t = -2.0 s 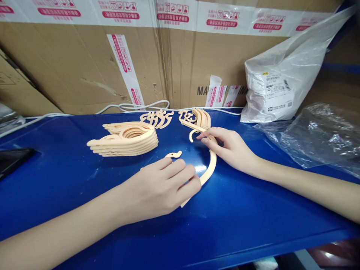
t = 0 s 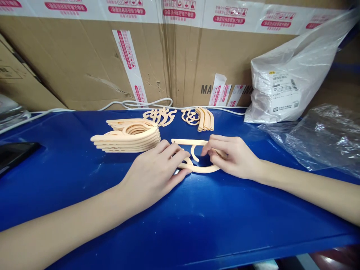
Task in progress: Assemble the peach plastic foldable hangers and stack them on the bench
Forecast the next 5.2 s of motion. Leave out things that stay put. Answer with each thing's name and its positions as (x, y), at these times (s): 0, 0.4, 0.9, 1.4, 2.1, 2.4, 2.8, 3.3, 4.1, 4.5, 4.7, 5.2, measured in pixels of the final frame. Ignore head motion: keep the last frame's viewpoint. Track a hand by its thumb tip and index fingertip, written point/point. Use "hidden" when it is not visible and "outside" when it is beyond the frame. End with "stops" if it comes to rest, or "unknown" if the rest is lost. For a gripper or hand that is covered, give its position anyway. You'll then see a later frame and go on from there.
peach plastic foldable hanger: (200, 158) (201, 159) (204, 166) (205, 167) (199, 176) (198, 177) (197, 185) (191, 184) (187, 168) (187, 165) (187, 166) (184, 165)
small peach hanger hook piece: (169, 161) (169, 161) (169, 161) (169, 161) (169, 161) (169, 161) (169, 161) (167, 149) (221, 122) (219, 133) (218, 137) (216, 146)
left hand: (189, 166)/(187, 159) (187, 163)/(189, 154) (192, 171)/(198, 158) (190, 170)/(190, 172) (191, 170)/(197, 163) (192, 169)/(186, 168) (189, 173)/(198, 173) (185, 172)/(196, 171) (184, 152)/(182, 157) (185, 154)/(190, 151) (185, 154)/(185, 154) (177, 152)/(189, 156)
right hand: (213, 154)/(204, 157) (213, 155)/(204, 160) (208, 178)/(200, 165) (209, 159)/(210, 163) (203, 166)/(214, 172) (204, 175)/(218, 179) (202, 144)/(196, 143) (181, 142)/(182, 139) (242, 105)/(241, 112) (218, 147)/(223, 146) (215, 152)/(220, 151) (219, 146)/(213, 146)

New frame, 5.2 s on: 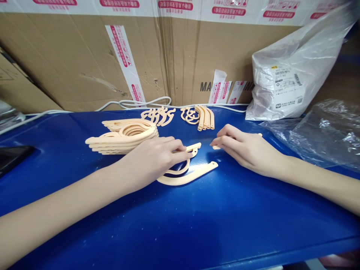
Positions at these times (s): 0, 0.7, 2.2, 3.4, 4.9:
peach plastic foldable hanger: (183, 168) (182, 171) (176, 169) (190, 164) (196, 163)
small peach hanger hook piece: (218, 147) (215, 156) (214, 149) (216, 151) (219, 159)
left hand: (177, 154)/(189, 158) (179, 157)/(185, 162) (171, 151)/(183, 152) (194, 171)/(187, 176) (196, 171)/(197, 168)
right hand: (220, 147)/(214, 147) (218, 155)/(203, 151) (218, 153)/(205, 139) (214, 158)/(210, 153) (213, 164)/(220, 164)

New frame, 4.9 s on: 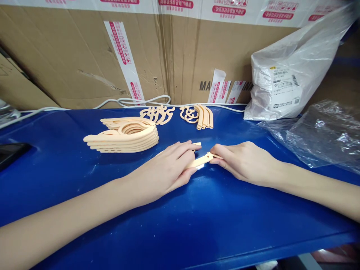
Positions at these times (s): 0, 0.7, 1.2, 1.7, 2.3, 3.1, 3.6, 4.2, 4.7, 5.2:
peach plastic foldable hanger: (195, 161) (195, 161) (196, 161) (197, 161) (197, 162) (199, 164) (187, 171) stops
small peach hanger hook piece: (217, 156) (217, 157) (215, 158) hidden hidden (221, 164) (223, 173) (209, 162) (203, 174) (201, 174)
left hand: (195, 168)/(196, 166) (195, 168)/(194, 168) (196, 169)/(193, 172) (196, 168)/(193, 171) (197, 170)/(192, 173) (197, 173)/(194, 176) (183, 164)/(193, 158) (186, 157)/(189, 144) stops
right hand: (212, 162)/(219, 162) (211, 161)/(215, 162) (212, 162)/(219, 161) (211, 161)/(218, 161) (212, 161)/(217, 159) (214, 165)/(218, 162) (221, 179)/(219, 183) (224, 183)/(213, 188) (220, 208)/(222, 201) (220, 197)/(214, 194)

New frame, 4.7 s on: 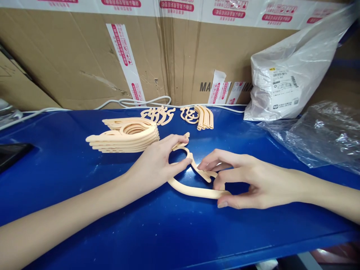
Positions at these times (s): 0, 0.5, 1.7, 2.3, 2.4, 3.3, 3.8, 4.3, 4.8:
peach plastic foldable hanger: (188, 174) (190, 173) (200, 170) (205, 172) (203, 175) (200, 154) (202, 154) (205, 157) (205, 162)
left hand: (191, 158)/(191, 143) (189, 158)/(190, 145) (173, 160)/(197, 149) (202, 188)/(202, 149) (201, 195)/(204, 150) (200, 173)/(193, 133) (202, 176)/(194, 134) (201, 175)/(205, 140) (199, 176)/(205, 144)
right hand: (220, 206)/(223, 200) (220, 196)/(215, 193) (222, 155)/(219, 163) (218, 167)/(203, 165) (216, 173)/(202, 163) (219, 145)/(222, 156) (219, 146)/(222, 157) (217, 150)/(218, 160) (220, 143)/(223, 163)

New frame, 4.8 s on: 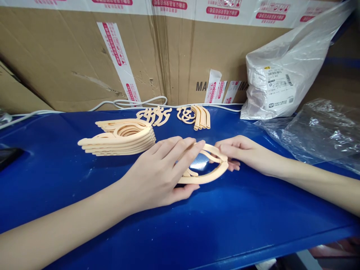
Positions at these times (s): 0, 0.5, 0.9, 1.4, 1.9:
peach plastic foldable hanger: (201, 164) (144, 113) (108, 122) (117, 125) (121, 126)
left hand: (195, 178)/(201, 145) (146, 132)/(148, 90) (108, 132)/(113, 106) (122, 134)/(124, 106) (125, 135)/(127, 109)
right hand: (216, 145)/(219, 165) (218, 138)/(226, 150) (212, 161)/(204, 152) stops

